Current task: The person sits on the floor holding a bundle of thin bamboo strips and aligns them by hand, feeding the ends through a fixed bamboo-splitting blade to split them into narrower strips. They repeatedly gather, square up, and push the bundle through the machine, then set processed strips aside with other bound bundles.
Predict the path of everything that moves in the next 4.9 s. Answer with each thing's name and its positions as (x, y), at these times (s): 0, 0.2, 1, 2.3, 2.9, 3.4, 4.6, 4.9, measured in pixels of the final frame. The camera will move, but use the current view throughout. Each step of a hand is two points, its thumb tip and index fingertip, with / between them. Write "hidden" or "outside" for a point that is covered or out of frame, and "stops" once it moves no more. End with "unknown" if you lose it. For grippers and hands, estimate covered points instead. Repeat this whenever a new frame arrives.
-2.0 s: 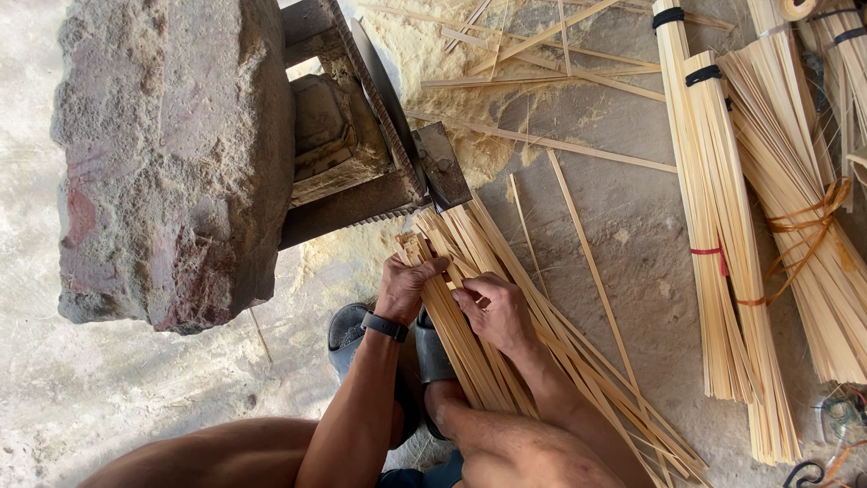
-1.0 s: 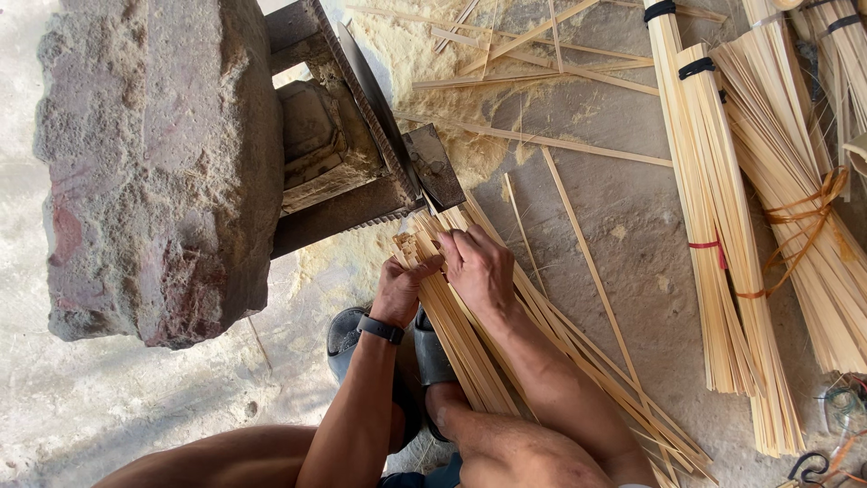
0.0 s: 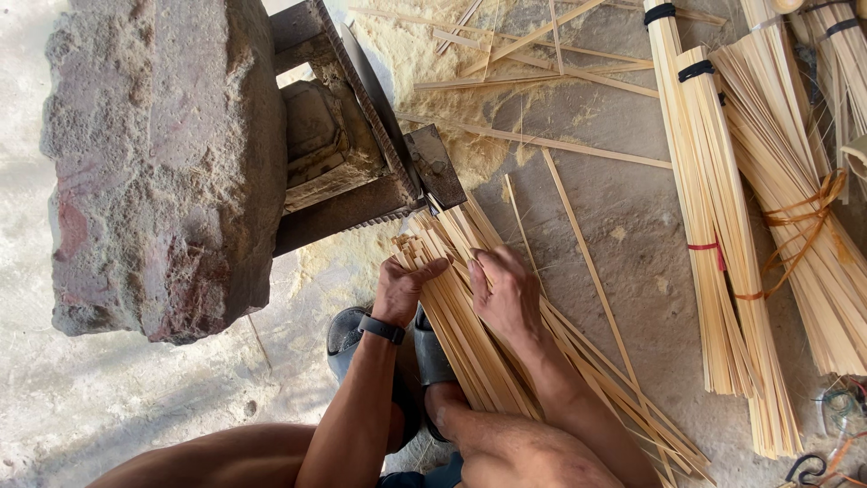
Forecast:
right hand: (470, 255)/(473, 250) (466, 291)/(465, 289) (445, 230)/(447, 229) (465, 281)/(462, 273) (461, 250)/(464, 243) (456, 247)/(455, 245) (459, 249)/(460, 250) (482, 297)/(488, 274)

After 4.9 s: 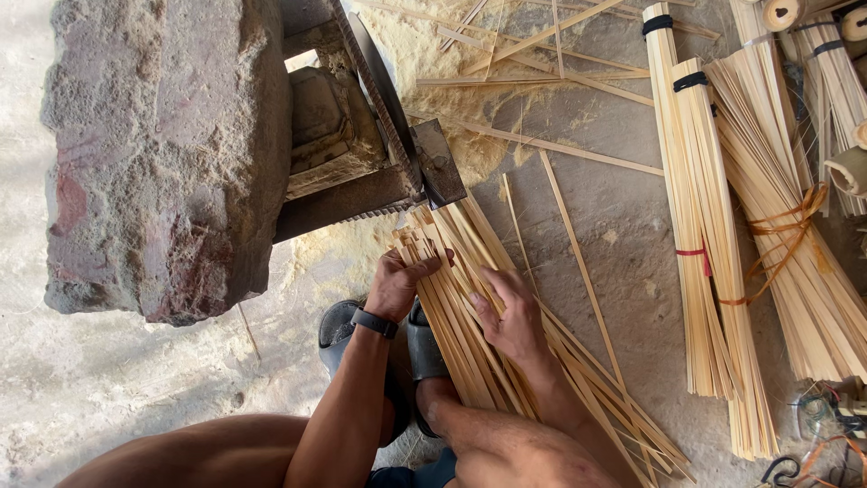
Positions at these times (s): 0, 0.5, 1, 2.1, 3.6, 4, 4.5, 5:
left hand: (439, 265)/(440, 252) (425, 254)/(425, 236) (422, 252)/(424, 242) (438, 268)/(437, 259) (434, 247)/(431, 245) (440, 268)/(439, 244) (442, 255)/(433, 244) (438, 262)/(438, 245)
right hand: (477, 294)/(482, 272) (477, 285)/(477, 279) (445, 230)/(445, 232) (452, 236)/(451, 239) (469, 261)/(475, 247) (452, 240)/(454, 230) (471, 282)/(474, 266) (438, 223)/(440, 231)

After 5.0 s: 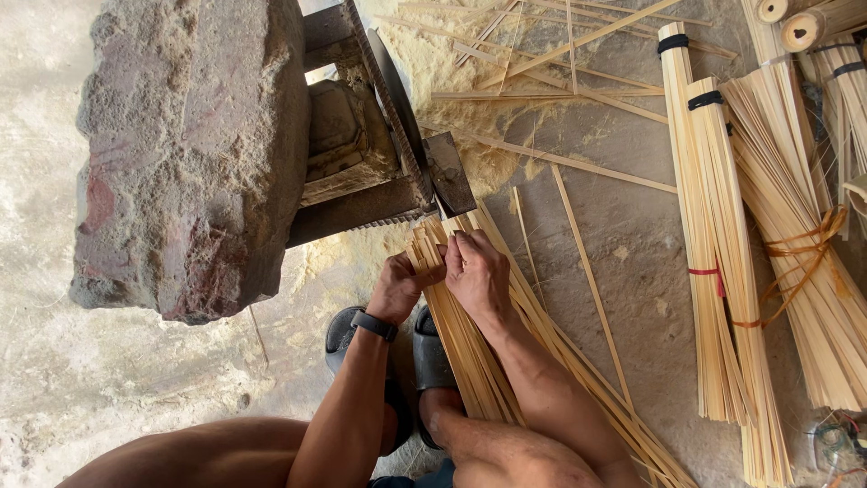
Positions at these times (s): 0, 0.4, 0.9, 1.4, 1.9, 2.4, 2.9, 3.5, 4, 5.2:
right hand: (448, 233)/(450, 241) (473, 292)/(474, 282) (450, 234)/(452, 235) (466, 294)/(464, 288) (448, 231)/(449, 224) (476, 283)/(472, 272) (460, 244)/(462, 241) (459, 241)/(461, 240) (506, 281)/(511, 268) (482, 293)/(487, 273)

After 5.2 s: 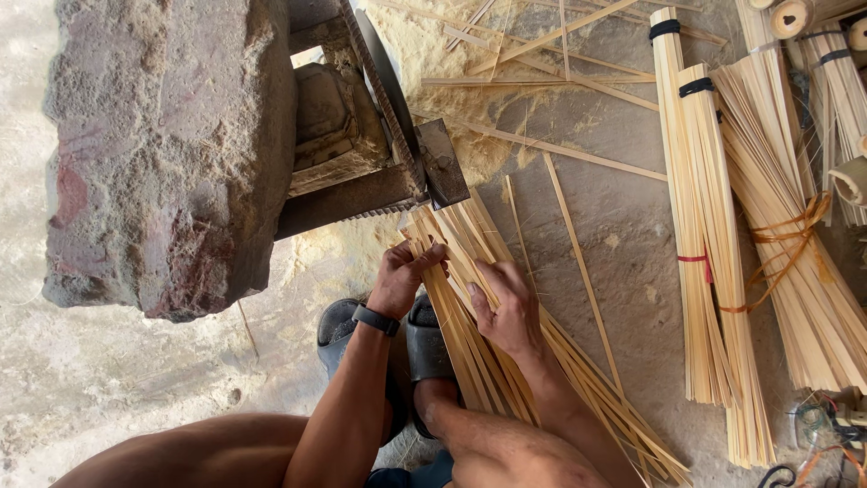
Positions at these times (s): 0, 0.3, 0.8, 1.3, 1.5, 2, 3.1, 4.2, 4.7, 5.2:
bundle of thin bamboo strips: (461, 344) (464, 344) (453, 341) (454, 346) (456, 346) (455, 344) (447, 341) (463, 341) (540, 347) (540, 347)
left hand: (440, 249)/(447, 255) (429, 251)/(439, 238) (436, 248)/(435, 243) (438, 257)/(440, 252) (438, 252)/(439, 249) (435, 267)/(438, 242) (433, 253)/(435, 249) (438, 261)/(440, 257) (437, 252)/(443, 241) (433, 248)/(439, 245)
right hand: (475, 284)/(480, 263) (460, 248)/(461, 247) (471, 267)/(478, 253) (445, 227)/(445, 229) (455, 240)/(455, 234) (460, 247)/(457, 239) (438, 218)/(439, 216) (468, 255)/(467, 250) (455, 250)/(455, 257) (471, 263)/(479, 250)

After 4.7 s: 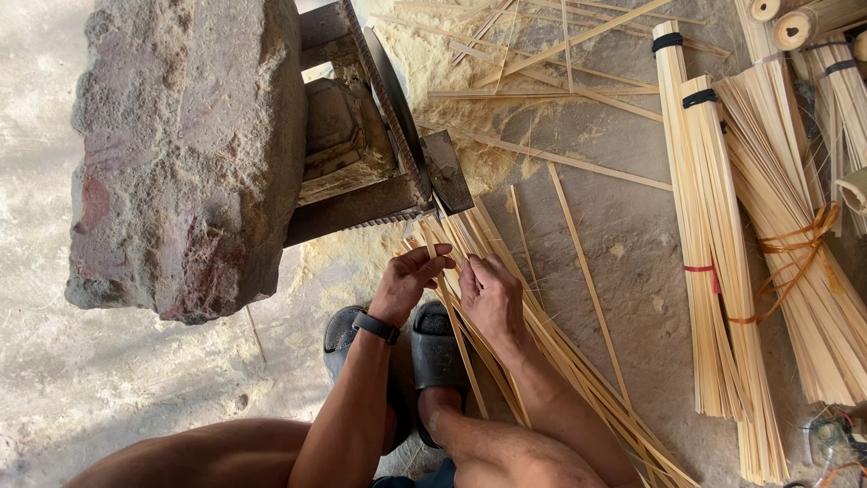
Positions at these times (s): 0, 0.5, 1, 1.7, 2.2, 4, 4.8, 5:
bundle of thin bamboo strips: (542, 352) (542, 352) (542, 352) (542, 352) (521, 347) outside outside (844, 398)
left hand: (442, 260)/(449, 249) (439, 256)/(444, 253) (445, 254)/(450, 246) (559, 317)/(569, 299) (579, 366)/(596, 330) (855, 358)/outside (765, 353)/(780, 278) (684, 431)/(761, 294)
right hand: (460, 258)/(460, 265) (476, 271)/(483, 259) (451, 241)/(454, 243) (497, 402)/(507, 393) (519, 452)/(509, 445) unknown

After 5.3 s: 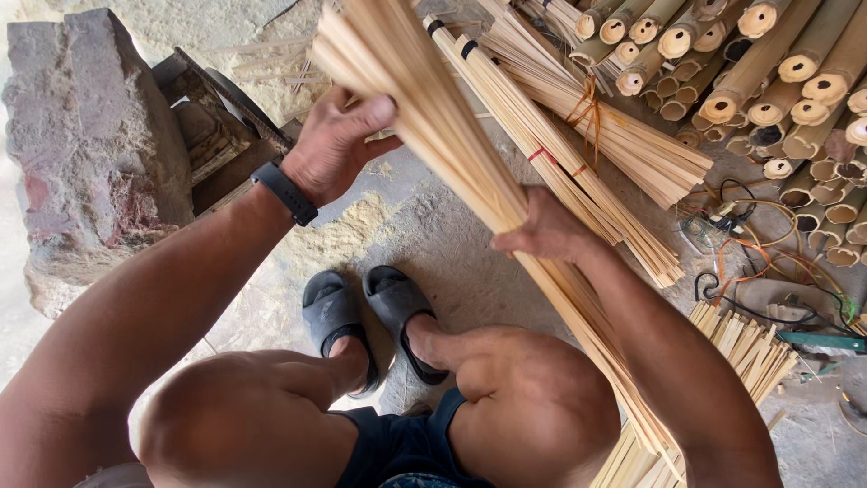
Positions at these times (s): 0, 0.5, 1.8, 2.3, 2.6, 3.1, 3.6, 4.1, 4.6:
bundle of thin bamboo strips: (508, 217) (411, 283) (407, 297) (408, 298) (407, 297) (420, 305) (406, 303) (410, 292) (398, 291)
single thin bamboo strip: hidden hidden (402, 264) (404, 263) (411, 270) (460, 224) (426, 226) (454, 243) (460, 244)
left hand: (389, 130)/(387, 80) (350, 205)/(367, 195) (350, 225)/(352, 223) (354, 229)/(356, 223) (356, 230)/(355, 222) (345, 236)/(348, 229) (342, 233)/(343, 225) (346, 222)/(346, 219) (341, 226)/(334, 209)
right hand: (495, 245)/(495, 214) (390, 276)/(397, 239) (353, 245)/(363, 241) (359, 242)/(365, 239) (367, 249)/(373, 249) (386, 208)/(387, 205) (328, 194)/(329, 196) (378, 227)/(381, 221) (340, 203)/(341, 200)

